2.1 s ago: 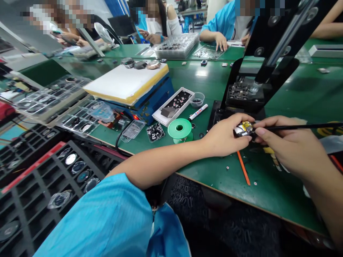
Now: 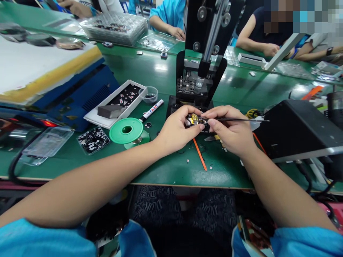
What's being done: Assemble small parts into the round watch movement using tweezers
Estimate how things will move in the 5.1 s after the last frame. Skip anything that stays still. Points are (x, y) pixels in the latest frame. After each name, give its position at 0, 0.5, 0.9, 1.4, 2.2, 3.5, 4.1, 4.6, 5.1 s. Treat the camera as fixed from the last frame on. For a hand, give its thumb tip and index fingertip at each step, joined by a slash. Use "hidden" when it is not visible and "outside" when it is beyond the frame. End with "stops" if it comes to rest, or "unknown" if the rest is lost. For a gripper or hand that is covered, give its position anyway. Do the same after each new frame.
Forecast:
left hand: (203, 126)/(200, 117) (204, 127)/(202, 117) (202, 127)/(197, 114) (204, 127)/(202, 110) (210, 128)/(201, 111) (196, 119)/(199, 109) (195, 119)/(200, 111) stops
right hand: (207, 121)/(206, 118) (207, 121)/(204, 122) (211, 116)/(209, 115) (211, 120)/(209, 118) (210, 121)/(209, 120) (208, 121)/(212, 118) (206, 124)/(207, 122) (207, 121)/(211, 121) (206, 123)/(210, 124)

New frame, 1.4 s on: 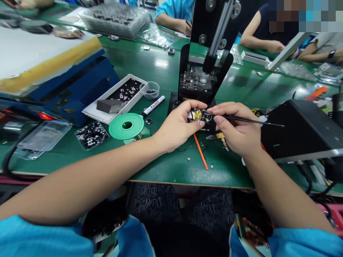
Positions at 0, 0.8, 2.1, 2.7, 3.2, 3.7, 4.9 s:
black tweezers: (245, 120) (245, 121) (243, 115) (236, 119) (237, 114) (239, 112) (233, 115)
left hand: (206, 125)/(205, 108) (213, 126)/(204, 109) (199, 117)/(202, 107) (198, 117)/(202, 109) (202, 117)/(205, 111) (200, 116)/(203, 110) (198, 118)/(200, 111)
right hand: (214, 118)/(213, 117) (214, 120)/(212, 118) (211, 119)/(216, 117) (208, 122)/(210, 120) (210, 119)/(213, 120) (209, 121)/(213, 123) (207, 120)/(213, 118)

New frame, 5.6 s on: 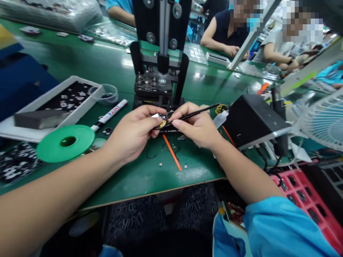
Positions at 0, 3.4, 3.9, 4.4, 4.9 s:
round watch movement: (160, 120) (166, 124) stops
left hand: (166, 121)/(166, 113) (176, 127)/(175, 121) stops

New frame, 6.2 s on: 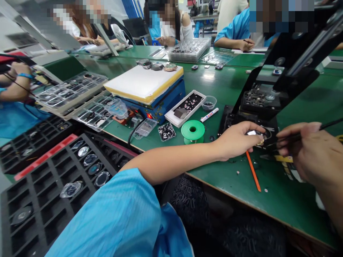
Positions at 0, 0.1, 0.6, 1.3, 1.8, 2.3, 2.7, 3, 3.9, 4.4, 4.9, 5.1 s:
round watch movement: (256, 136) (255, 136) (255, 130) (253, 130) (254, 130) (253, 130) (253, 129) (252, 129) (256, 130) (252, 130) stops
black tweezers: (303, 134) (308, 135) (315, 130) (314, 138) (318, 137) (315, 140) (318, 141) (316, 143) (329, 148) (311, 145) (308, 143) (306, 142)
left hand: (267, 137)/(265, 133) (267, 137)/(265, 133) (270, 141)/(263, 127) (270, 142)/(261, 127) (264, 142)/(260, 125) (270, 140)/(260, 128) (271, 135)/(259, 130) (271, 134)/(258, 130) (277, 137)/(260, 130) (283, 140)/(261, 130) stops
right hand: (298, 119)/(277, 136) (307, 115)/(284, 134) (297, 121)/(290, 129) (276, 130)/(278, 132) (278, 130)/(280, 131) (276, 133)/(276, 132) (275, 135)/(276, 133) (273, 137)/(275, 134) (272, 138)/(274, 134) stops

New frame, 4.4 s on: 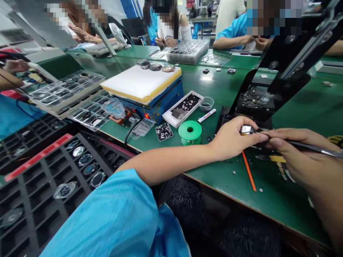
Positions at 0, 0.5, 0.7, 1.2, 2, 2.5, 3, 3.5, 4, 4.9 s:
black tweezers: (303, 145) (300, 143) (298, 142) (298, 143) (315, 148) (315, 145) (307, 149) (313, 146) (316, 146) (315, 149)
left hand: (277, 140)/(256, 130) (276, 139)/(256, 131) (278, 139)/(256, 131) (279, 140)/(257, 130) (272, 137)/(256, 132) (267, 137)/(255, 130) (263, 136)/(255, 133) (265, 137)/(255, 130) stops

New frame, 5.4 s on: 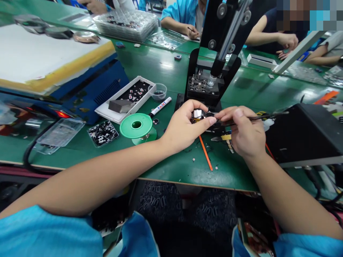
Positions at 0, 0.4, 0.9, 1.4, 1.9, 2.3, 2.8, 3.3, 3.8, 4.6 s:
round watch movement: (199, 115) (203, 119) (207, 120) (207, 120) (207, 122) (208, 122) (209, 124) (211, 123) (210, 125) (210, 126)
black tweezers: (252, 118) (235, 118) (232, 119) (231, 119) (232, 118) (234, 118) (234, 118) (236, 117) (234, 120) (231, 121)
left hand: (214, 121)/(206, 114) (208, 126)/(207, 115) (215, 121)/(213, 114) (213, 117)/(213, 119) (210, 121)/(214, 119) (213, 122)/(216, 120) (215, 123)/(222, 122) (214, 124)/(217, 120) stops
right hand: (231, 111)/(222, 121) (216, 116)/(212, 118) (211, 121)/(213, 121) (212, 123)/(211, 121) (212, 127)/(211, 123) (213, 124)/(212, 123) (213, 127)/(212, 122) (214, 124)/(215, 123) (210, 127)/(213, 123) (209, 130)/(213, 123)

